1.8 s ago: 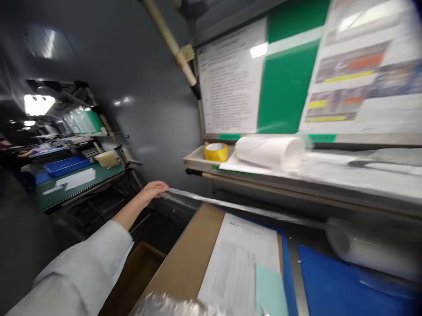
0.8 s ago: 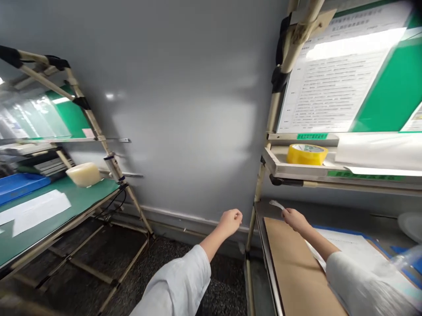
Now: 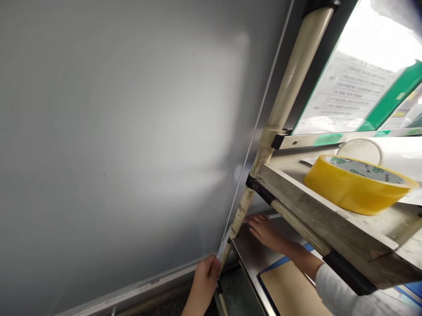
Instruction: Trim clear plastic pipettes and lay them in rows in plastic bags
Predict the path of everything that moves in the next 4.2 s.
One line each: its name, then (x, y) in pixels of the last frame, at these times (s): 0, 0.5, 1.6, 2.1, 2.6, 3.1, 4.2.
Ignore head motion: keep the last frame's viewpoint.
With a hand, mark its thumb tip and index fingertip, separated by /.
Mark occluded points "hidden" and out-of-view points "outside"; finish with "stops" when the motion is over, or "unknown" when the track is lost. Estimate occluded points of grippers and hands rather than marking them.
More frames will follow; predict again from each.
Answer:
left hand: (221, 260)/(222, 277) (264, 253)/(273, 260) (237, 231)/(245, 227) (242, 238)/(238, 224) (244, 233)/(240, 235) (243, 234)/(238, 235) (240, 226)/(251, 241)
right hand: (254, 230)/(246, 226) (253, 233)/(260, 244) (237, 225)/(239, 225) (235, 227)/(237, 231) (244, 233)/(240, 231) (248, 231)/(245, 224) (249, 236)/(245, 237)

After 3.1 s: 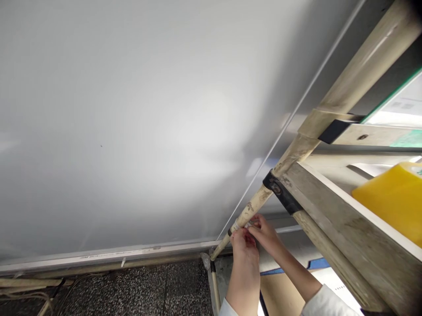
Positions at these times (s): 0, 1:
left hand: (245, 229)/(239, 228) (244, 222)/(252, 240)
right hand: (250, 228)/(249, 220) (251, 234)/(246, 233)

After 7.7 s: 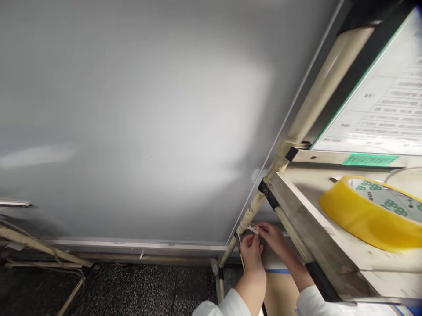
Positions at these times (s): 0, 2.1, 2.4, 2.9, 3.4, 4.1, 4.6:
left hand: (258, 236)/(257, 239) (248, 224)/(252, 226) (249, 222)/(252, 224) (255, 224)/(252, 230) (255, 229)/(249, 231) (255, 229)/(248, 230) (253, 226)/(250, 230)
right hand: (253, 221)/(252, 218) (257, 227)/(259, 233) (255, 228)/(259, 233) (259, 228)/(257, 231) (256, 226)/(257, 231) (258, 222)/(255, 225) (251, 225)/(256, 227)

